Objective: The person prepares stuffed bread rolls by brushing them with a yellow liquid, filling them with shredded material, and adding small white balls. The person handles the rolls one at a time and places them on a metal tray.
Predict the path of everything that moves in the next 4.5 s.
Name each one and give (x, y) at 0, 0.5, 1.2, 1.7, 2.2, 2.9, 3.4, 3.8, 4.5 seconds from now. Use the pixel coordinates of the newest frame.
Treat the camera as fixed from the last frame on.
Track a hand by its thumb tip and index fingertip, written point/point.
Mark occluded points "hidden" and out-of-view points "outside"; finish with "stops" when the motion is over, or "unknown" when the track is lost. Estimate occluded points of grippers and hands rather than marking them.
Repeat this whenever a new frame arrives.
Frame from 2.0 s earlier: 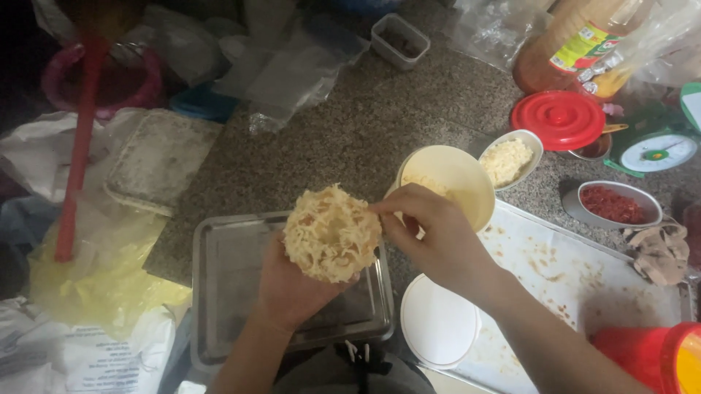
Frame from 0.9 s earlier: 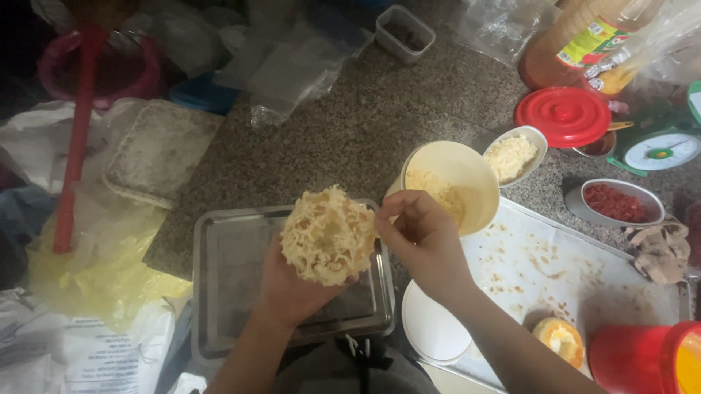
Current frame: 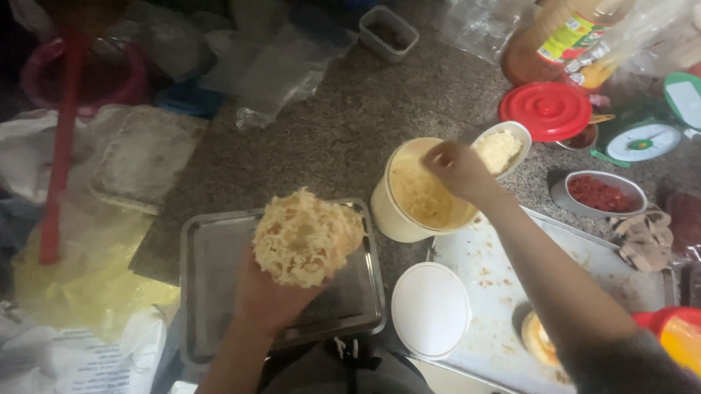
floss-topped bread roll: (302, 239) (306, 236) (310, 228) (306, 226) (285, 228) (243, 266) (262, 243) (271, 226) (297, 239)
left hand: (265, 228)/(299, 199) (266, 231)/(297, 201) (273, 234)/(306, 208) (275, 228)/(317, 206) (254, 232)/(299, 206) (220, 274)/(258, 254) (239, 254)/(256, 254) (231, 241)/(248, 244) (400, 330)/(406, 332)
right hand: (427, 158)/(428, 156) (429, 167)/(425, 175) (431, 174)/(430, 178) (359, 225)/(359, 214) (348, 224)/(339, 215) (281, 274)/(279, 264) (288, 260)/(290, 253) (285, 249)/(294, 249) (489, 371)/(485, 365)

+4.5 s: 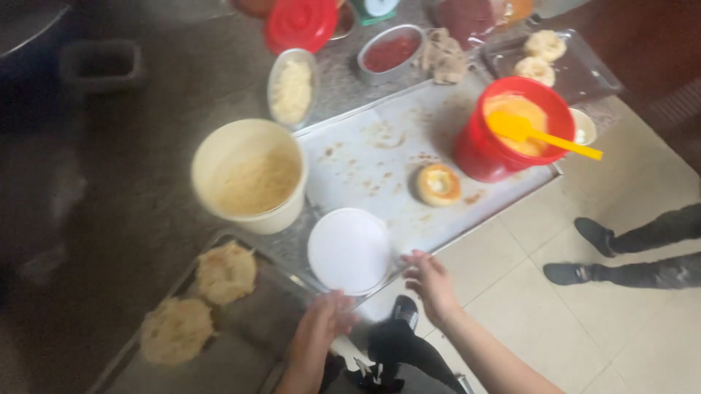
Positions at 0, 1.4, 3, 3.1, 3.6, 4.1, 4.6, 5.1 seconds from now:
golden hollowed bread roll: (437, 185) (423, 179) (268, 154) (272, 161) (270, 184) (266, 183) (271, 181) (252, 157)
left hand: (332, 299)/(340, 293) (427, 223)/(425, 206) (285, 161)/(265, 139) (282, 170)/(274, 149) (261, 179)/(268, 158) (260, 178)/(266, 154) (263, 181)/(269, 153) (261, 172)/(243, 145)
right hand: (413, 257)/(410, 255) (508, 133)/(480, 142) (409, 217)/(398, 222) (421, 216)/(409, 221) (415, 208)/(399, 213) (400, 198)/(390, 206) (387, 198)/(387, 208) (401, 195)/(388, 203)

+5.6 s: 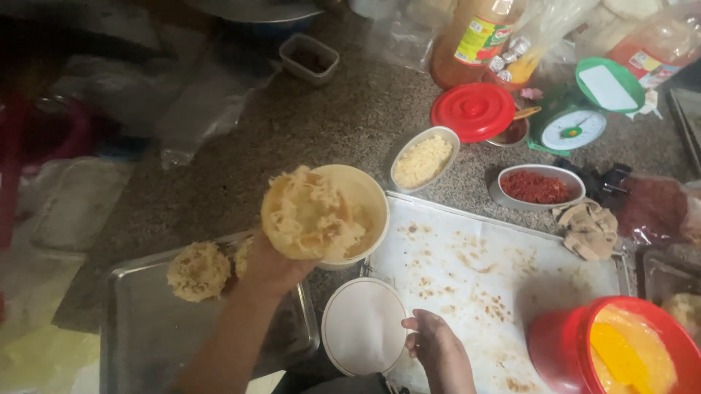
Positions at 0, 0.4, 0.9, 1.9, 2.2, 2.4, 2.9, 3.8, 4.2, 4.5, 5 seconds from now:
golden hollowed bread roll: (307, 214) (252, 213) (176, 273) (280, 260) (281, 256) (283, 257) (288, 246) (301, 239) (289, 241) (227, 262) (239, 276)
left hand: (305, 219)/(332, 196) (209, 231)/(249, 198) (145, 280)/(179, 249) (222, 277)/(258, 246) (219, 276)/(259, 247) (221, 276)/(261, 246) (231, 270)/(273, 238) (243, 257)/(293, 221) (228, 260)/(258, 223) (190, 288)/(206, 252) (181, 298)/(221, 262)
right hand: (432, 321)/(413, 315) (384, 253)/(385, 241) (369, 222)/(367, 217) (292, 268)/(282, 263) (320, 250)/(305, 236) (316, 256)/(304, 245) (303, 249)/(298, 246) (292, 281)/(287, 268) (317, 244)/(302, 232) (344, 212)/(340, 209) (347, 215)/(359, 215)

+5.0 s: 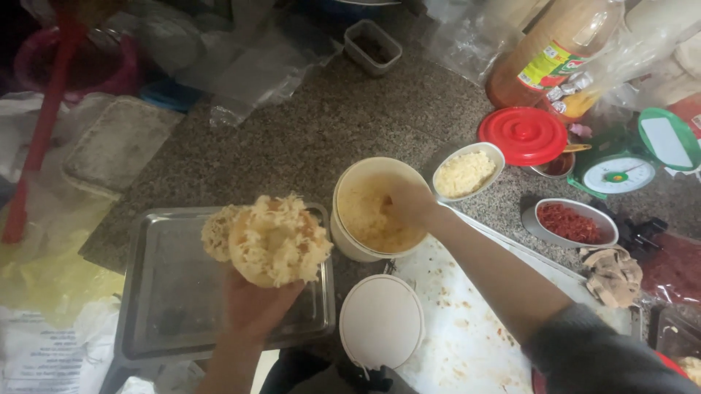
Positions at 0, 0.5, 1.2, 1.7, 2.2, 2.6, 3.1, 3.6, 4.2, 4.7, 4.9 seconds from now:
golden hollowed bread roll: (277, 241) (307, 241) (334, 264) (283, 293) (181, 291) (166, 273) (174, 238) stops
left hand: (234, 249)/(275, 223) (264, 246)/(305, 223) (308, 292)/(317, 258) (284, 333)/(276, 303) (189, 322)/(185, 300) (129, 289)/(137, 274) (104, 279)/(118, 268) (198, 312)/(207, 296) outside outside outside
right hand: (384, 206)/(395, 208) (384, 190)/(382, 194) (319, 261)/(314, 239) (320, 276)/(311, 255) (170, 299)/(169, 283) (154, 272)/(159, 263) (157, 244)/(172, 241) (226, 316)/(224, 323) outside outside outside

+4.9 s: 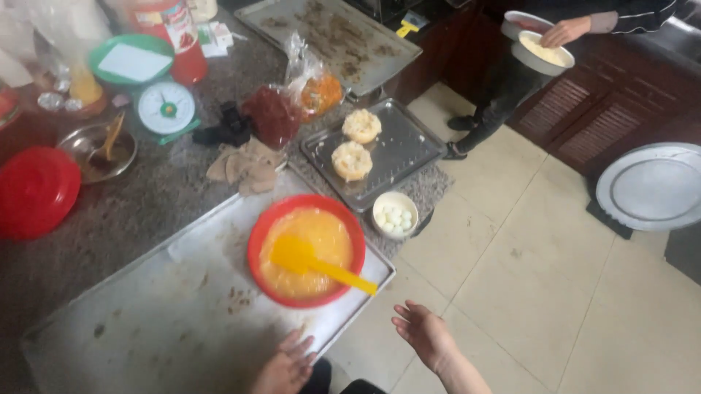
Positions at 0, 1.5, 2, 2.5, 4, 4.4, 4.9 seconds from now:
small bowl of white balls: (394, 214) hidden hidden outside outside outside outside

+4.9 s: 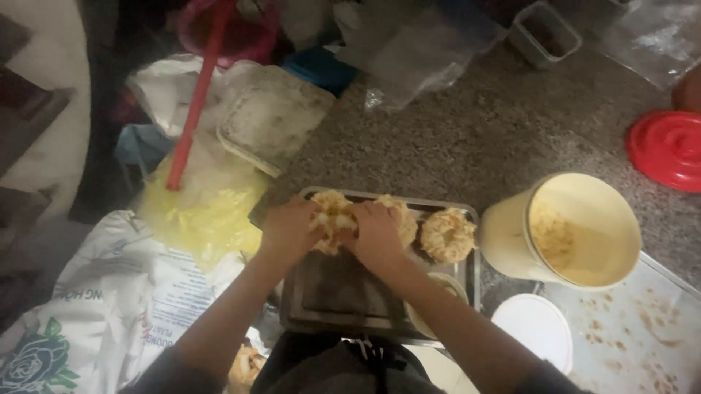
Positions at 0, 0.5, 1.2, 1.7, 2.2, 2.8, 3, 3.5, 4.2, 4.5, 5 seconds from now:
small white ball: (342, 221) (334, 211) stops
small white ball: hidden hidden hidden hidden hidden hidden hidden (429, 292) (398, 253) (390, 216) (388, 219)
small white ball: hidden hidden hidden hidden hidden hidden hidden (455, 306) (412, 255) hidden hidden
left hand: (323, 228)/(318, 212) (324, 219)/(321, 209) (325, 220)/(324, 210) (423, 300)/(418, 287) (416, 307)/(410, 294) (421, 315)/(414, 299) (422, 318)/(415, 296) (430, 308)/(419, 284) (402, 263)/(393, 243) (391, 233)/(387, 213) (397, 231)/(384, 213)
right hand: (340, 233)/(349, 213) (340, 225)/(341, 207) (395, 244)/(393, 234) (453, 312)/(455, 289) (447, 321)/(454, 301) (446, 323)/(455, 303) (447, 328)/(460, 311) (447, 321)/(461, 298) (410, 266)/(416, 253) (391, 230)/(402, 220) (399, 232)/(406, 224)

